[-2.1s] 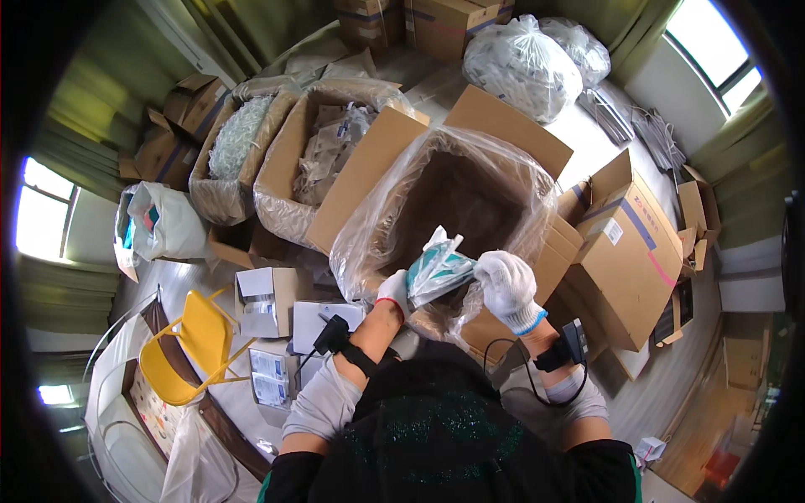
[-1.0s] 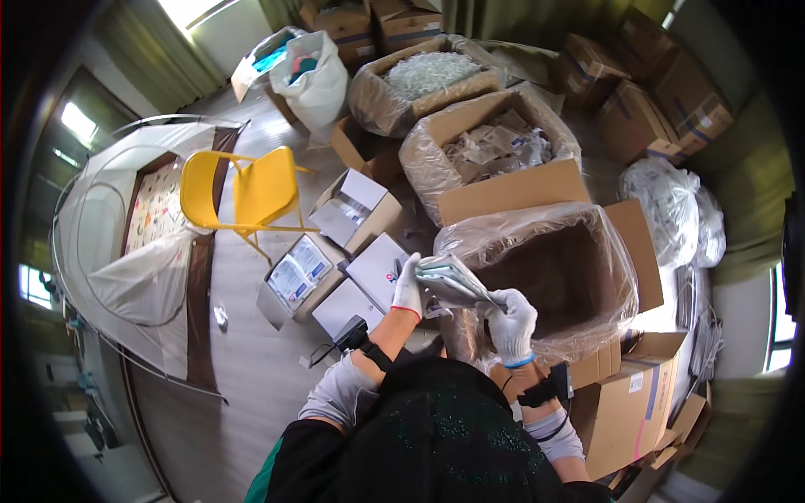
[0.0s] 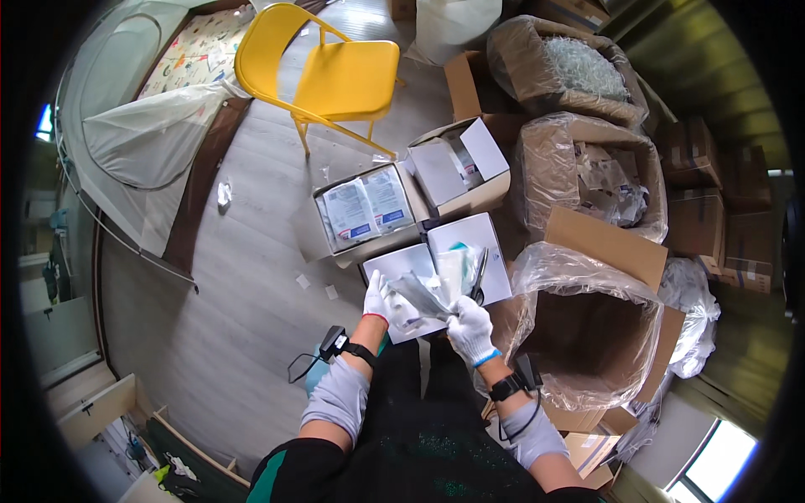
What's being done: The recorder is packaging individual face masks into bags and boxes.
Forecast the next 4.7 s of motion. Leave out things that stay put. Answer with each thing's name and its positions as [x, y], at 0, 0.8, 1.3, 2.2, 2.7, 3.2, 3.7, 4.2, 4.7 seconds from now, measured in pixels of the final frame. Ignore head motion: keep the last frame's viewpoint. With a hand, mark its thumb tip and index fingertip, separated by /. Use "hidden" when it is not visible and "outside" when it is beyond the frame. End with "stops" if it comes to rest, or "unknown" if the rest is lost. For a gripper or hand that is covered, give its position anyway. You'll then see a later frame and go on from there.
bunch of clear plastic mask wrappers: [425, 294] [431, 296] [427, 315] [456, 314] [571, 331] [562, 312] hidden hidden hidden
loose teal face masks: [460, 262] [485, 252] [485, 252] [485, 252] [485, 252] [485, 252] [486, 244] [424, 272] [410, 269]
teal face mask: hidden hidden [422, 309] [426, 287] [429, 276] [405, 288] [409, 291] [391, 286] hidden
left hand: [374, 268]/[386, 273] [385, 275]/[391, 277] [403, 278]/[410, 272] [440, 300]/[444, 295] [411, 275]/[408, 281] [390, 290]/[378, 291] [408, 296]/[367, 280] [380, 287]/[372, 290] [399, 301]/[387, 293]
right hand: [453, 314]/[453, 307] [461, 326]/[459, 323] [463, 351]/[459, 344] [485, 344]/[487, 342] [572, 361]/[569, 365] [528, 321]/[525, 320] [482, 263]/[503, 242] [445, 282]/[452, 267] [477, 172]/[471, 167]

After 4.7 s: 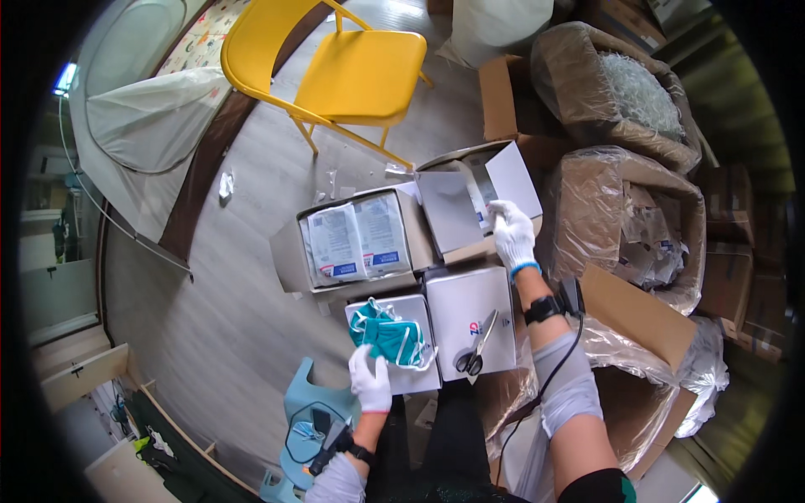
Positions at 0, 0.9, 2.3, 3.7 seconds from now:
black-handled scissors: [477, 348] [477, 348] [477, 348] [440, 380]
stack of packaged teal masks: hidden [460, 187] [444, 343] [431, 322]
left hand: [380, 359]/[368, 347] [389, 363]/[386, 354] [426, 332]/[429, 326] [417, 324]/[417, 323]
right hand: [499, 213]/[492, 204] [460, 213]/[478, 201] [479, 354]/[474, 339] [447, 381]/[429, 379]

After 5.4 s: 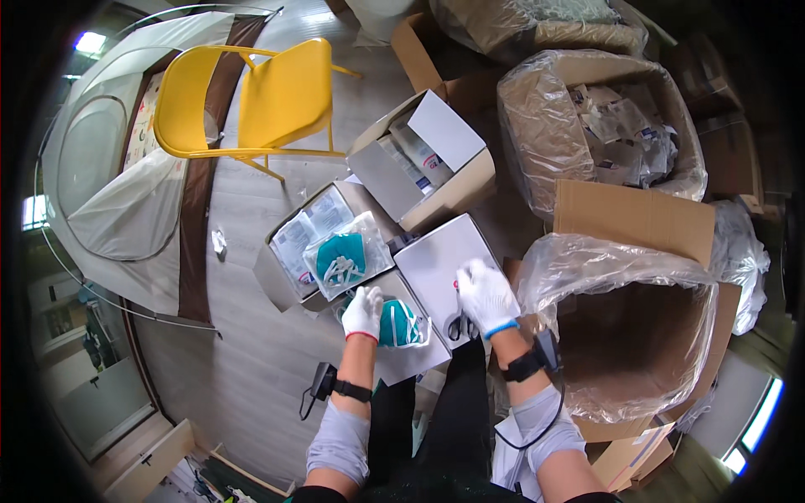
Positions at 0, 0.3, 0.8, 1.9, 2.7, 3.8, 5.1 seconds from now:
stack of packaged teal masks: hidden hidden hidden [436, 143] [445, 131] [402, 264] [419, 260]
left hand: [359, 288]/[367, 289] [462, 326]/[462, 294] [478, 327]/[474, 287] [446, 235]/[418, 218] [432, 230]/[402, 215] [384, 260]/[383, 249] [415, 293]/[417, 296]
right hand: [459, 275]/[462, 270] [425, 178]/[426, 154] [427, 167]/[446, 127] [430, 167]/[455, 128] [453, 140]/[451, 132] [449, 266]/[437, 249] [463, 340]/[469, 334]

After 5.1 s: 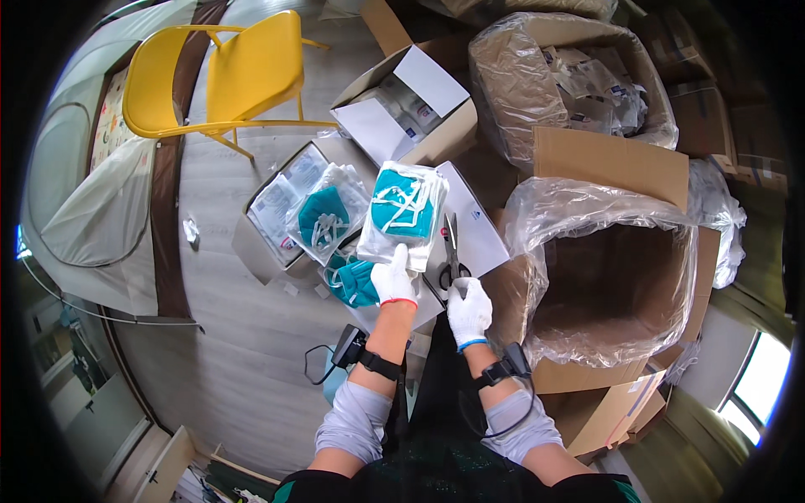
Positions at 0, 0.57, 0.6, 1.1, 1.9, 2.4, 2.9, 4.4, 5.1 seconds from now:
black-handled scissors: [453, 255] [470, 275] [470, 276] [470, 288] [451, 298] [450, 290] [449, 297] [451, 260] [451, 260]
stack of packaged teal masks: [404, 211] [441, 224] [443, 224] [438, 227] [443, 226] [444, 226] [285, 208] stops
left hand: [403, 245]/[404, 248] [427, 253]/[422, 257] [427, 253]/[422, 258] [419, 256]/[416, 251] [424, 263]/[423, 259] [425, 262]/[428, 262] [413, 254]/[414, 267] [455, 269]/[448, 237] [453, 263]/[449, 235]
right hand: [455, 289]/[460, 283] [466, 298]/[477, 281] [468, 301]/[479, 284] [463, 301]/[471, 282] [457, 318]/[454, 309] [449, 304]/[448, 296] [456, 327]/[453, 302] [428, 122]/[440, 82] [429, 114]/[426, 103]

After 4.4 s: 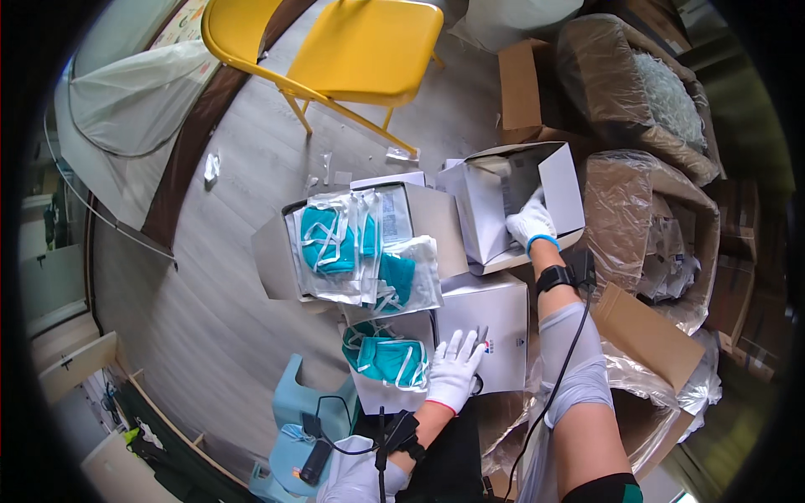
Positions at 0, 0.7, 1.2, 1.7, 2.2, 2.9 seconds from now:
black-handled scissors: [478, 352] [478, 352] [478, 352] [478, 352] [478, 352] [461, 387]
stack of packaged teal masks: [521, 191] [513, 183] [558, 245] [486, 326] [486, 333] [467, 317]
open white mask box: [514, 206] [493, 203] stops
left hand: [471, 375]/[481, 345] [472, 368]/[483, 343] [469, 359]/[476, 347] [465, 351]/[463, 344] [462, 359]/[465, 333] [434, 343]/[430, 342]
right hand: [520, 221]/[550, 185] [529, 217]/[531, 204] [575, 289]/[569, 273] [504, 375]/[505, 361] [449, 385]/[471, 380] [452, 383]/[458, 383]

